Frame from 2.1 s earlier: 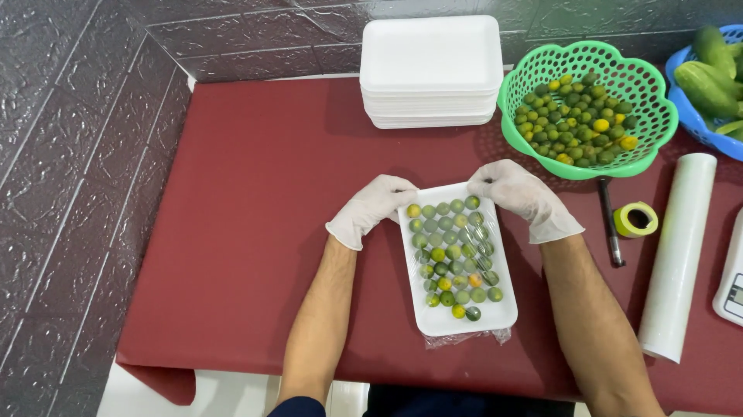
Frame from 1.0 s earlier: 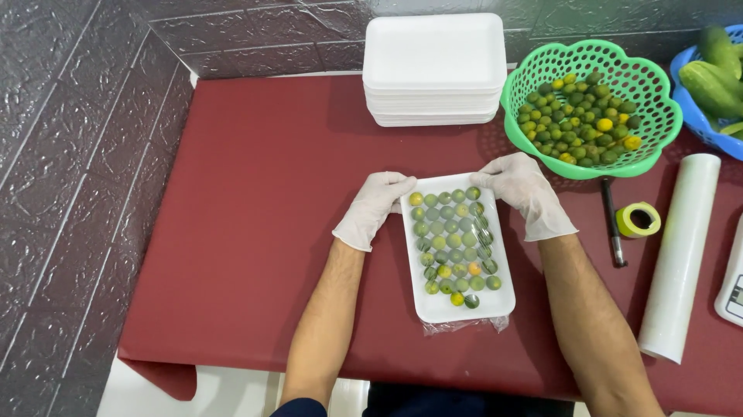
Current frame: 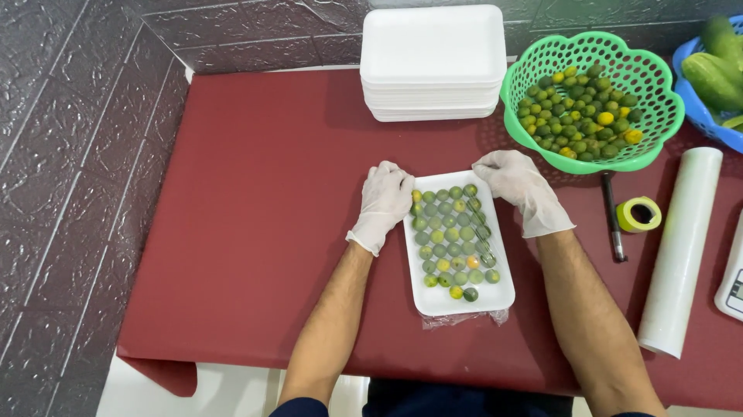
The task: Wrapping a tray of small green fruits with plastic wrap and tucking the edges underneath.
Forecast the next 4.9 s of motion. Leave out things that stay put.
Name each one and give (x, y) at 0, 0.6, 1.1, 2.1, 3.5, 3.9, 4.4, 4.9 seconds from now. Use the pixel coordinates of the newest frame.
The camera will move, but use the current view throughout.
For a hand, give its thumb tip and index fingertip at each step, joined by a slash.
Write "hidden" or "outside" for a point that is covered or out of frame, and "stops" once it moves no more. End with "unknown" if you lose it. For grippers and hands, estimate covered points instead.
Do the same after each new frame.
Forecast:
plastic-wrapped white tray of small green fruits: (456, 243) (457, 245) (455, 245) (448, 230) (451, 225) (456, 230) (459, 233) (463, 234)
left hand: (411, 180)/(410, 186) (484, 191)/(496, 189) (469, 194)/(473, 175) (420, 238)/(420, 174) (439, 251)/(439, 203) (448, 252)/(434, 209) (449, 247)/(429, 208) (438, 223)/(421, 200)
right hand: (479, 168)/(477, 165) (496, 146)/(492, 148) (512, 131)/(506, 131) (516, 127)/(507, 128) (509, 132)/(503, 130) (510, 131)/(503, 130) (507, 155)/(500, 148) (499, 162)/(494, 151)

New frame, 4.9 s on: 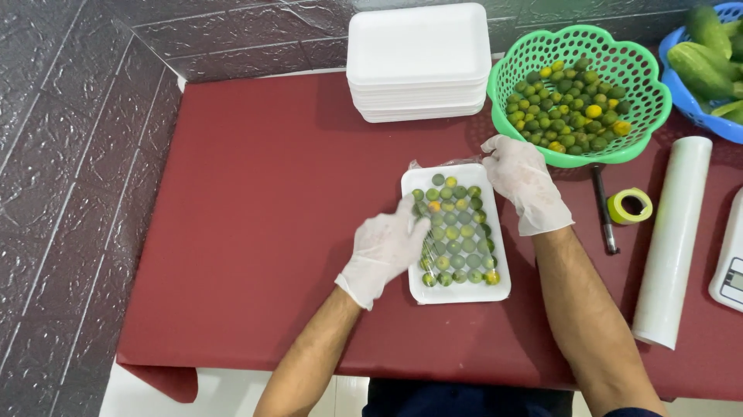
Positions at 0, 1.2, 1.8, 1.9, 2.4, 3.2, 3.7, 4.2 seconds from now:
left hand: (430, 223)/(413, 201) (453, 155)/(452, 161) (453, 154)/(453, 166) (452, 153)/(453, 165) (449, 152)/(454, 160) (452, 152)/(456, 160) (457, 155)/(462, 161) (463, 152)/(462, 163)
right hand: (490, 161)/(486, 149) (481, 155)/(481, 138) (469, 164)/(468, 157) (465, 169)/(465, 161) (465, 172)/(467, 169) (471, 165)/(475, 165) stops

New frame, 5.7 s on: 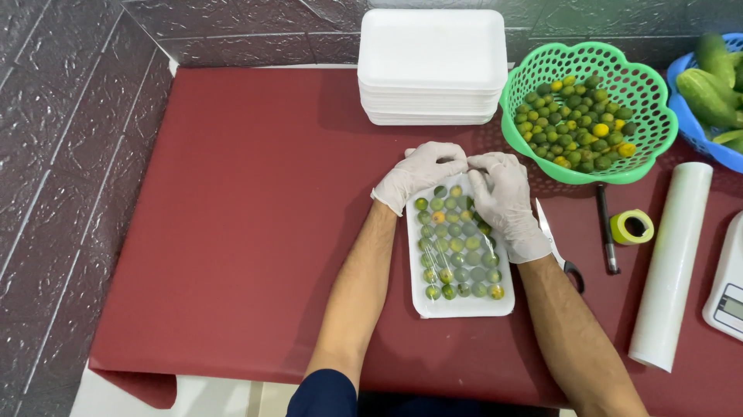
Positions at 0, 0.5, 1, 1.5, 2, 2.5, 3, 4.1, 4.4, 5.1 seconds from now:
left hand: (468, 169)/(466, 172) (466, 173)/(464, 176) (477, 158)/(465, 176) (450, 153)/(458, 173) (455, 154)/(457, 168) (461, 156)/(458, 165) (454, 159)/(455, 161) (438, 159)/(441, 162) (429, 163)/(431, 166) (414, 158)/(414, 164)
right hand: (470, 174)/(469, 166) (472, 172)/(471, 175) (474, 171)/(471, 174) (474, 171)/(471, 171) (471, 173)/(467, 167) (458, 153)/(454, 164) (468, 159)/(466, 167) (474, 153)/(471, 156) stops

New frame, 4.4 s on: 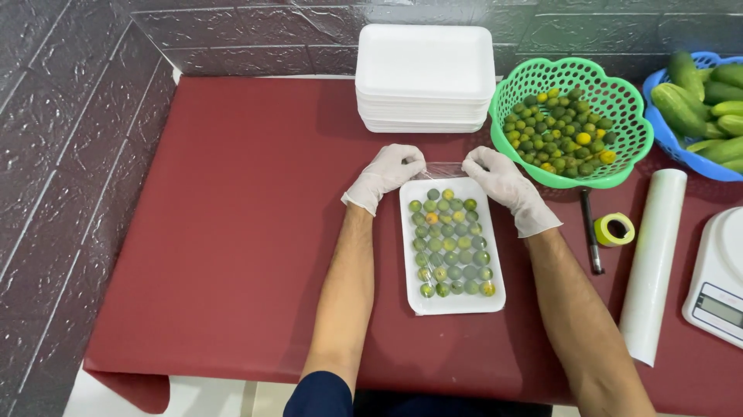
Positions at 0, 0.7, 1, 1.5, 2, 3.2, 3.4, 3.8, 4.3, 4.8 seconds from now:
left hand: (425, 168)/(427, 171) (411, 163)/(410, 168) (407, 167)/(408, 173) (412, 164)/(413, 170) (409, 162)/(411, 167) (404, 170)/(406, 167) (405, 169)/(413, 158) (405, 170)/(416, 165) (402, 173)/(417, 174) (408, 179)/(417, 179)
right hand: (467, 162)/(465, 163) (465, 163)/(464, 159) (467, 162)/(464, 157) (469, 161)/(464, 157) (469, 157)/(464, 154) (469, 159)/(466, 147) (475, 162)/(463, 161) (470, 169)/(459, 170) (472, 188)/(467, 184) (478, 180)/(474, 177)

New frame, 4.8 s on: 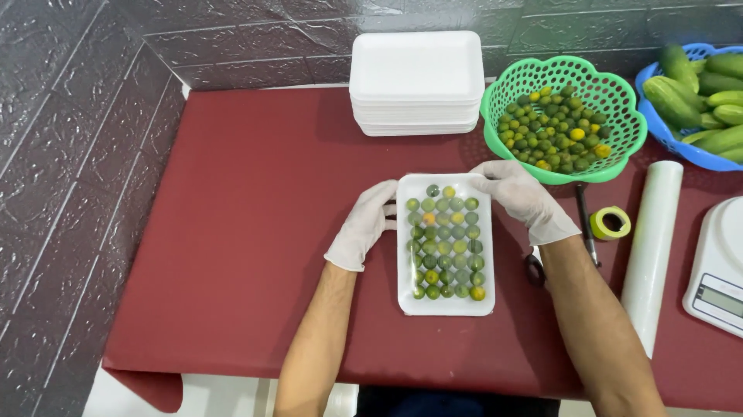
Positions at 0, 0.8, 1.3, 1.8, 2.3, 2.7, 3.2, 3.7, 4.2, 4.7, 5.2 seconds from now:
left hand: (399, 182)/(409, 182) (392, 158)/(421, 169) (409, 178)/(414, 175) (419, 191)/(417, 186) (413, 188)/(413, 186) (410, 190)/(408, 180) (410, 194)/(408, 186) (398, 190)/(401, 185) (417, 196)/(421, 180) (432, 217)/(428, 182) (399, 240)/(422, 193)
right hand: (469, 181)/(466, 178) (469, 184)/(465, 179) (466, 184)/(465, 179) (475, 184)/(473, 185) (472, 180)/(474, 187) (467, 184)/(470, 191) (474, 185)/(470, 187) (475, 184)/(473, 178) (496, 214)/(494, 205) (493, 226)/(491, 219) (491, 218)/(487, 210)

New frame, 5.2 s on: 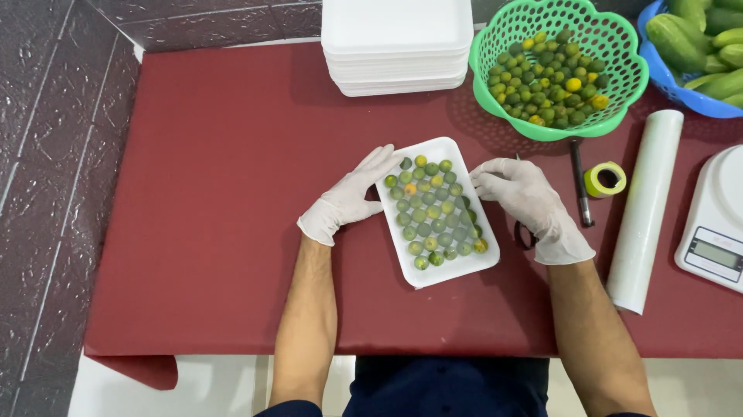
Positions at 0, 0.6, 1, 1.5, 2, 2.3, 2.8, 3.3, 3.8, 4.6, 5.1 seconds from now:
plastic-wrapped white tray of small green fruits: (435, 212) (438, 203) (440, 200) (442, 199) (438, 195) (437, 191) (440, 182) stops
yellow tape roll: (605, 180) (605, 180) (605, 180) (605, 180) (605, 180) (605, 180) (605, 180) (605, 180) hidden hidden (581, 169)
left hand: (382, 209)/(404, 157) (393, 212)/(384, 145) (390, 213)/(386, 147) (386, 151)/(391, 132) (373, 143)/(383, 135) (369, 139)/(376, 141) (372, 147)/(373, 152) (374, 143)/(371, 149) (360, 147)/(371, 159) (496, 170)/(506, 161) (553, 170)/(564, 148)
right hand: (476, 181)/(472, 172) (480, 170)/(474, 153) (485, 163)/(478, 149) (497, 222)/(514, 243) (502, 215)/(504, 230) (503, 197)/(504, 208) (504, 171)/(502, 171) (506, 164)/(504, 163) (556, 156)/(551, 161) (604, 170)/(587, 172) (582, 161)/(591, 154)

